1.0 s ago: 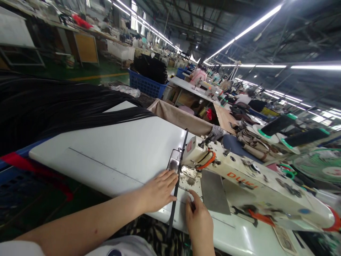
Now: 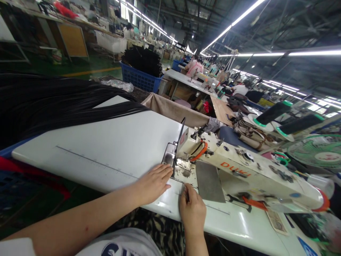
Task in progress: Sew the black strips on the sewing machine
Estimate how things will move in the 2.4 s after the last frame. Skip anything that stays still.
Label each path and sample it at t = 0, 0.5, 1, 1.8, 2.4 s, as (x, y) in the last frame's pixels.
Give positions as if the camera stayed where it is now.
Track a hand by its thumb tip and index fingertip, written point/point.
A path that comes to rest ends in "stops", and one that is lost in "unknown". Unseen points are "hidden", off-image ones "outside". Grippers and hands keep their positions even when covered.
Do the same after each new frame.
black strip: (178, 146) (179, 140) (180, 136) (180, 134) (158, 126)
left hand: (171, 185)/(174, 172) (171, 175)/(175, 167) (171, 173)/(175, 164) (176, 154)/(180, 151) (169, 159)/(170, 159)

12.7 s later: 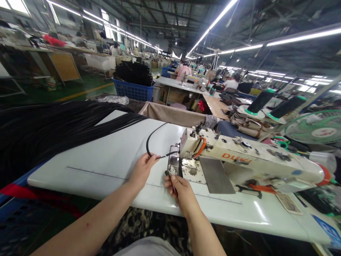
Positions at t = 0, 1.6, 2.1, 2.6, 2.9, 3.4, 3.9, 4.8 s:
black strip: (148, 142) (16, 162) hidden hidden hidden hidden hidden hidden
black strip: (180, 169) (180, 161) (180, 160) (180, 170) (180, 173) (180, 183) (180, 183) (178, 154)
left hand: (156, 154)/(156, 156) outside unknown
right hand: (171, 173)/(166, 178) (182, 189)/(182, 176) (182, 189)/(182, 177) (182, 192)/(182, 178) (182, 193)/(182, 178) (186, 191)/(185, 180) (191, 189)/(190, 180) (192, 188)/(191, 181)

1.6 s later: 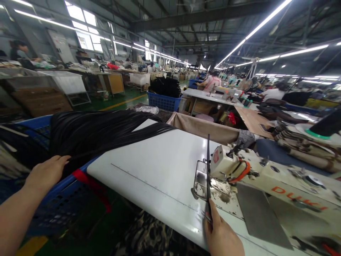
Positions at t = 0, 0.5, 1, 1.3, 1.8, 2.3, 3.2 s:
black strip: (208, 181) (208, 180) (208, 192) (207, 196) (208, 208) (208, 209) (207, 173)
right hand: (209, 216)/(210, 201) (210, 217)/(210, 201) (210, 220)/(210, 202) (209, 222)/(210, 203) (215, 221)/(214, 207) (222, 221)/(220, 207) (223, 220)/(221, 210)

